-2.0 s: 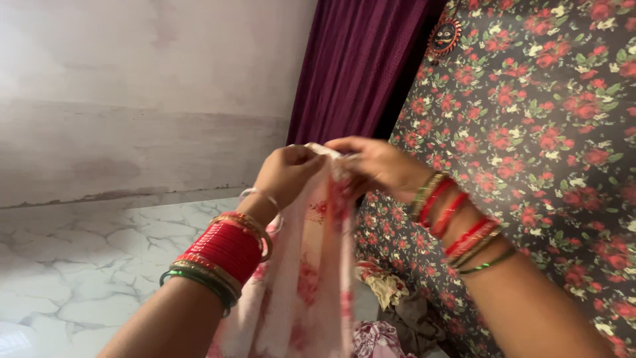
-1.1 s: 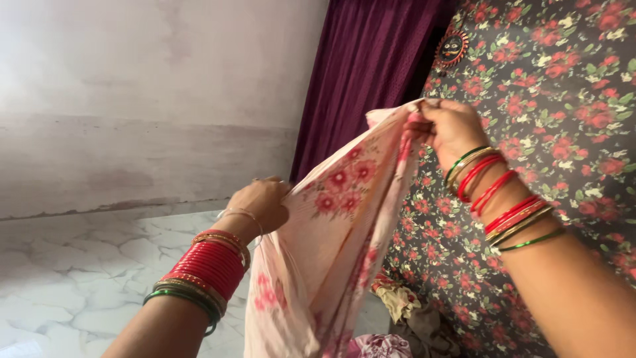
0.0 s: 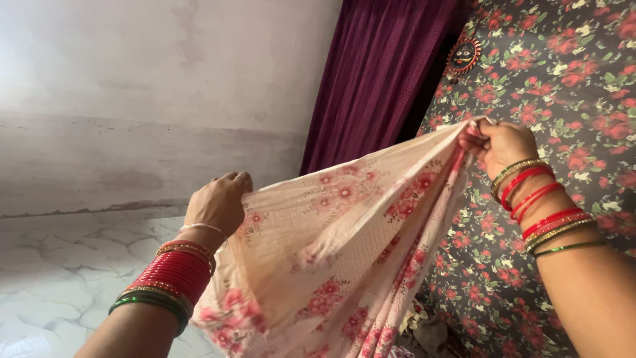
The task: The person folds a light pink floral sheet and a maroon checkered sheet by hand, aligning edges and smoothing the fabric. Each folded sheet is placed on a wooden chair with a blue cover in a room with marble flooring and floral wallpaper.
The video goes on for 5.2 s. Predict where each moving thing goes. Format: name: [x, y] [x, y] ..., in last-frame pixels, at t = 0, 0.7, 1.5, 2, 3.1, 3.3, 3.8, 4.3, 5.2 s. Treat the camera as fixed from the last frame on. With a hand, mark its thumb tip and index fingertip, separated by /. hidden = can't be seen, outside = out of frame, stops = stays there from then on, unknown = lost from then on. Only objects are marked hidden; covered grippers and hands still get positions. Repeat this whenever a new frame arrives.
light pink floral sheet: [338, 254] [338, 226] [328, 223] [330, 226] [340, 225] [329, 226] [306, 247] [304, 262] [292, 285]
left hand: [241, 197]/[251, 192] [316, 209]/[314, 209] [303, 197]/[293, 202] [307, 195]/[302, 190] [323, 204]/[303, 204] [300, 194]/[288, 198] [253, 186]/[247, 182] [267, 171]/[265, 180] [310, 210]/[304, 207]
right hand: [482, 120]/[477, 121] [405, 71]/[394, 79] [387, 78]/[377, 84] [389, 77]/[379, 84] [386, 82]/[374, 89] [389, 88]/[378, 94] [404, 123]/[394, 127] [379, 155]/[371, 158] [310, 217]/[300, 211]

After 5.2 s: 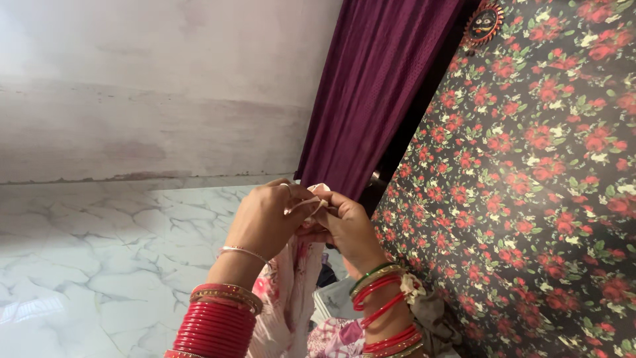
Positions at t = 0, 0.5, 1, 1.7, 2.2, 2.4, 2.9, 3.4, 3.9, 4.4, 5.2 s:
light pink floral sheet: [290, 278] [306, 275] [315, 271] [310, 281] [306, 259] [326, 254] [341, 238] [324, 239] [277, 250] [258, 254] [271, 248]
left hand: [314, 202]/[309, 198] [273, 213]/[277, 206] [238, 206]/[242, 199] [345, 206]/[334, 182] [296, 210]/[297, 202] [297, 219]/[285, 227] [283, 202]/[262, 206] [255, 177]/[241, 169] [211, 170]/[213, 177] [264, 157]/[271, 163] [253, 129]/[272, 148]
right hand: [315, 208]/[305, 200] [344, 199]/[338, 192] [412, 196]/[412, 192] [361, 170]/[355, 166] [381, 137]/[376, 137] [400, 134]/[395, 133] [431, 135]/[425, 134] [420, 148]/[412, 148] [364, 136]/[366, 134] [275, 155]/[282, 148] [283, 147]/[278, 143]

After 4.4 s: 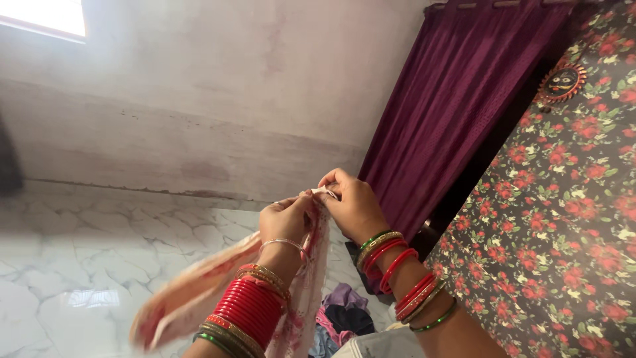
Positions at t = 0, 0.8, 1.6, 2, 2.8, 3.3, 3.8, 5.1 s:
light pink floral sheet: [293, 283] [306, 279] [343, 251] [364, 241] [362, 240] [310, 237] [285, 208] [297, 235]
left hand: [307, 192]/[313, 198] [300, 167]/[316, 184] [277, 237]/[268, 237] [271, 221]/[282, 207] [260, 220]/[261, 218] [232, 145]/[229, 144] [203, 83]/[193, 93] [332, 114]/[338, 158]
right hand: [317, 191]/[324, 185] [325, 184]/[321, 180] [452, 113]/[449, 115] [490, 109]/[490, 110] [488, 110]/[484, 111] [452, 169]/[454, 156] [447, 155]/[440, 157] [329, 145]/[321, 160]

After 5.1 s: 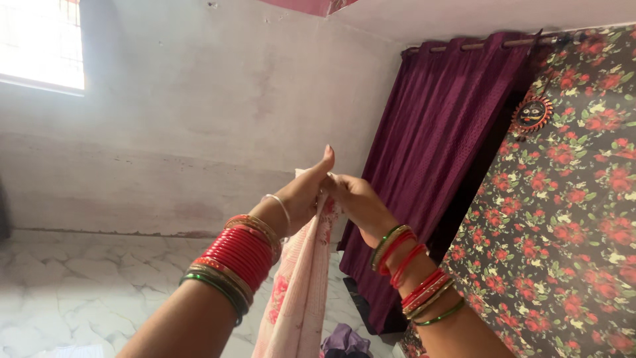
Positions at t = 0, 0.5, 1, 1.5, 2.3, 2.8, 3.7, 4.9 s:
light pink floral sheet: [301, 268] [314, 271] [314, 263] [305, 261] [305, 268] [309, 246] [322, 293] [280, 322]
left hand: [327, 149]/[336, 190] [307, 202]/[331, 168] [299, 230]/[291, 208] [277, 170]/[271, 168] [346, 212]/[330, 211] [334, 138]/[336, 153] [314, 257]/[320, 254] [208, 235]/[227, 248]
right hand: [326, 178]/[320, 193] [338, 193]/[326, 191] [377, 186]/[360, 187] [381, 189]/[373, 178] [346, 179]/[339, 172] [312, 265]/[304, 252] [346, 196]/[331, 208] [344, 255]/[327, 258]

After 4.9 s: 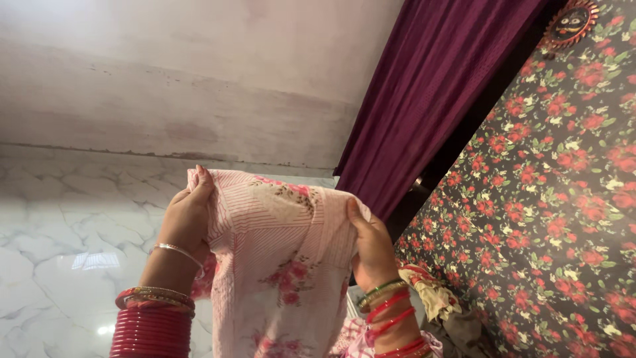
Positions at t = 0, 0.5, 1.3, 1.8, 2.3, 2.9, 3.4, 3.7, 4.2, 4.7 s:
light pink floral sheet: [280, 264] [294, 266] [277, 253] [280, 247] [279, 255] [287, 266] [300, 258] [307, 260] [325, 267] [331, 264]
left hand: [202, 168]/[224, 183] [238, 190]/[253, 218] [220, 161]/[237, 168] [223, 167]/[241, 167] [242, 190]/[247, 173] [245, 210]/[249, 213] [262, 183]/[255, 151] [273, 179]/[262, 176] [299, 197]/[303, 157] [307, 194]/[322, 158]
right hand: [354, 201]/[334, 203] [338, 213]/[348, 194] [369, 211]/[359, 200] [378, 216]/[352, 214] [350, 234]/[327, 235] [339, 210]/[329, 203] [359, 216]/[346, 220] [379, 193]/[364, 199] [392, 218]/[381, 215] [414, 196]/[417, 188]

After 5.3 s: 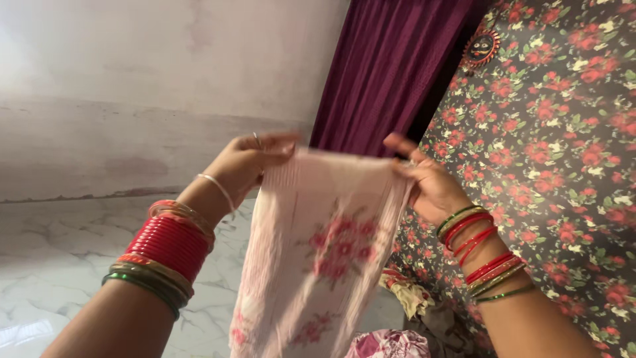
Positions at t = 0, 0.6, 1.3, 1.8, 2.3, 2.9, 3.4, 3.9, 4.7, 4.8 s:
light pink floral sheet: [318, 254] [328, 275] [358, 256] [351, 271] [321, 263] [314, 254] [306, 249] [306, 253] stops
left hand: [292, 162]/[293, 134] [323, 190]/[304, 132] [299, 171]/[342, 178] [338, 186]/[366, 203] [327, 171]/[351, 191] [300, 161]/[312, 173] [303, 161]/[315, 167] [307, 170]/[319, 179] [298, 165]/[315, 176] [291, 160]/[307, 179]
right hand: [396, 166]/[395, 143] [407, 209]/[413, 170] [424, 171]/[419, 144] [397, 183]/[399, 175] [381, 185]/[352, 195] [376, 189]/[373, 182] [362, 211]/[352, 197] [360, 214]/[347, 219] [367, 203]/[357, 202] [369, 194]/[360, 195]

